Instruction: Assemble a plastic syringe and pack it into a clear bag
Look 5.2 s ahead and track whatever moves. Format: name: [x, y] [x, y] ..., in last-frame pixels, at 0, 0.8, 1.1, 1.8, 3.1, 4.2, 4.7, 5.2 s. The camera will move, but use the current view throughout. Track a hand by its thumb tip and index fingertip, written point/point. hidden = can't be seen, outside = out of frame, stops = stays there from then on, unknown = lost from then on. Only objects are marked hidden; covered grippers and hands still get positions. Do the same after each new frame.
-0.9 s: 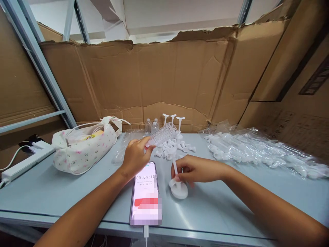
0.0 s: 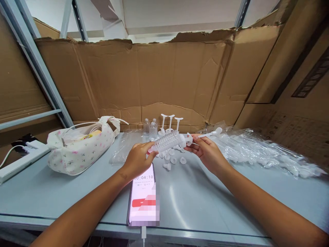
clear syringe barrel: [168, 142] [169, 147] [170, 149] [172, 153] [170, 148] [187, 128] [182, 132] [179, 134]
white syringe plunger with cap: [200, 137] [196, 142] [195, 144] [190, 152] [189, 147] [206, 135] [200, 138] [196, 139]
clear plastic bag: hidden hidden hidden hidden hidden [117, 127] [122, 152] [132, 151]
left hand: [156, 151]/[157, 150] [162, 156]/[158, 145] [162, 159]/[161, 146] [157, 157]/[164, 152] [161, 155]/[158, 140] [97, 126]/[100, 122] [120, 130]/[121, 130] [135, 148]/[130, 150]
right hand: [194, 136]/[191, 138] [190, 142]/[183, 144] [189, 143]/[184, 146] [188, 144]/[190, 154] [201, 141]/[187, 146] [202, 138]/[203, 134] [198, 141]/[198, 137] [195, 143]/[194, 140]

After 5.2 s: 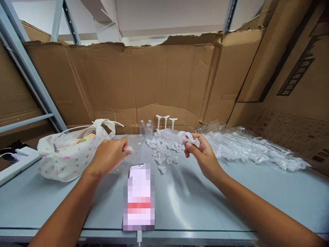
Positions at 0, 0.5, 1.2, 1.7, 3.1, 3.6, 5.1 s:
clear syringe barrel: [172, 135] [172, 136] [175, 135] [185, 125] [173, 153] [174, 165] [155, 227]
white syringe plunger with cap: [189, 139] [187, 140] [191, 138] [207, 132] [192, 145] [190, 152] [164, 195]
clear plastic bag: [126, 154] [126, 156] [130, 125] [107, 187] [126, 202] [145, 202] [150, 211]
left hand: [129, 151]/[125, 153] [134, 147]/[130, 158] [97, 133]/[104, 129] [107, 128]/[102, 129] [155, 156]/[149, 156] [158, 161]/[153, 163] [155, 161]/[158, 165]
right hand: [187, 143]/[187, 140] [185, 143]/[185, 140] [189, 141]/[189, 139] [210, 132]/[208, 132] [195, 136]/[191, 145] [191, 139]/[187, 151] [172, 178]/[162, 184]

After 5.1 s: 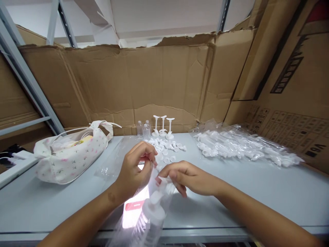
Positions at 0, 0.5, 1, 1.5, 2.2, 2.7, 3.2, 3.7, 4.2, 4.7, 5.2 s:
clear syringe barrel: [149, 225] [158, 219] [170, 193] [201, 174] [201, 160] [200, 162] [200, 168] [197, 179] [197, 173] [197, 166] [197, 166]
white syringe plunger with cap: [159, 193] [162, 179] [170, 164] [185, 151] [188, 142] [187, 144] [185, 148] [177, 163] [180, 155] [184, 145] [184, 145]
clear plastic bag: [145, 209] [157, 198] [171, 182] [190, 165] [189, 154] [188, 156] [186, 166] [184, 179] [183, 174] [185, 162] [185, 163]
bunch of white nozzle tips: hidden hidden hidden [159, 159] [158, 158] [159, 157] [149, 144] [154, 147] [178, 176] [196, 185] [195, 186]
left hand: [150, 160]/[152, 164] [151, 130]/[155, 135] [164, 113]/[173, 118] [127, 124]/[135, 130] [160, 167]/[163, 150] [159, 161]/[160, 162] [150, 145]/[152, 144] [148, 148]/[152, 137] [133, 134]/[135, 130] unknown
right hand: [167, 176]/[158, 183] [186, 156]/[173, 145] [179, 188]/[158, 155] [200, 161]/[175, 151] [189, 149]/[184, 144] [186, 153]/[182, 148] [183, 156]/[181, 154] [179, 177]/[174, 166] [183, 166]/[176, 156] [184, 152]/[179, 148] [183, 153]/[178, 148]

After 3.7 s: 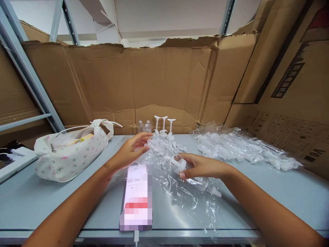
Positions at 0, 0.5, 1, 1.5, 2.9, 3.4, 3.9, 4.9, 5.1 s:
clear syringe barrel: [198, 180] [198, 174] [198, 167] [198, 167] [198, 167] [200, 157] [198, 159] [197, 179] [196, 180]
white syringe plunger with cap: [178, 164] [181, 156] [186, 146] [185, 146] [185, 147] [190, 135] [189, 137] [179, 164] [178, 165]
clear plastic bag: [185, 180] [184, 175] [187, 163] [186, 163] [183, 157] [188, 147] [186, 148] [184, 180] [183, 181]
bunch of white nozzle tips: [155, 147] [178, 176] [196, 186] [195, 187] [197, 187] [192, 174] [192, 176] [207, 204] [207, 205]
left hand: [150, 148]/[153, 137] [135, 133]/[137, 130] unknown
right hand: [180, 177]/[174, 167] [184, 167]/[177, 156] [185, 153]/[180, 148] [184, 154]/[180, 149] [183, 156]/[178, 146] [188, 143]/[185, 137] [187, 144]/[184, 137] [182, 175]/[175, 164] [181, 177]/[175, 165]

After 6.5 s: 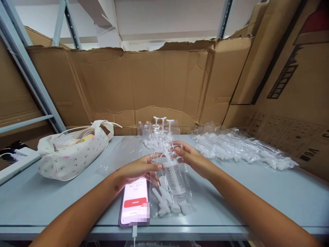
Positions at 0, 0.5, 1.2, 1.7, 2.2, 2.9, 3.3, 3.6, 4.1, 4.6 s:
clear syringe barrel: [175, 180] [178, 199] [180, 205] [181, 205] [180, 204] [177, 199] [177, 202] [178, 200] stops
white syringe plunger with cap: [168, 158] [169, 174] [172, 178] [176, 176] [176, 175] [173, 173] stops
clear plastic bag: [169, 173] [171, 194] [173, 198] [172, 197] [172, 195] [169, 193] stops
bunch of white nozzle tips: [168, 204] [169, 225] [170, 226] [165, 226] [166, 225] [162, 221] [163, 223] [164, 224] stops
left hand: [164, 166]/[166, 155] [161, 156]/[162, 151] [169, 177]/[166, 158] [169, 176]/[168, 159] [159, 151]/[157, 144] [151, 147]/[153, 147] [151, 150]/[155, 150] [155, 150]/[153, 150] [152, 149]/[152, 142] [155, 152]/[154, 147]
right hand: [175, 148]/[170, 145] [172, 152]/[169, 156] [174, 148]/[171, 151] [173, 151]/[170, 152] [175, 147]/[172, 148] [179, 150]/[171, 142] [183, 147]/[177, 153] [177, 153]/[176, 151] [177, 151]/[176, 148] [178, 151]/[176, 148]

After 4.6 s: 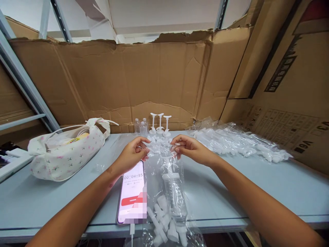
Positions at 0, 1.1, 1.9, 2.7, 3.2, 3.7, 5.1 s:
clear syringe barrel: [175, 196] [173, 182] [177, 183] [180, 189] [180, 194] [180, 198] [183, 206]
white syringe plunger with cap: [170, 170] [165, 162] [170, 163] [172, 167] [171, 170] [172, 174] [169, 182]
clear plastic bag: [167, 191] [168, 182] [170, 185] [172, 190] [173, 194] [173, 197] [179, 206]
bunch of white nozzle tips: [162, 221] [167, 207] [169, 209] [171, 217] [172, 222] [171, 226] [178, 234]
left hand: [151, 150]/[150, 144] [147, 145]/[145, 140] [147, 146]/[146, 140] [150, 148]/[147, 142] [153, 151]/[153, 149] [154, 152]/[155, 151] [158, 163]/[159, 168]
right hand: [175, 148]/[173, 145] [173, 145]/[170, 139] [173, 145]/[176, 147] [172, 148]/[174, 147] [171, 152]/[171, 148] [168, 151]/[171, 150] [162, 161]/[165, 164]

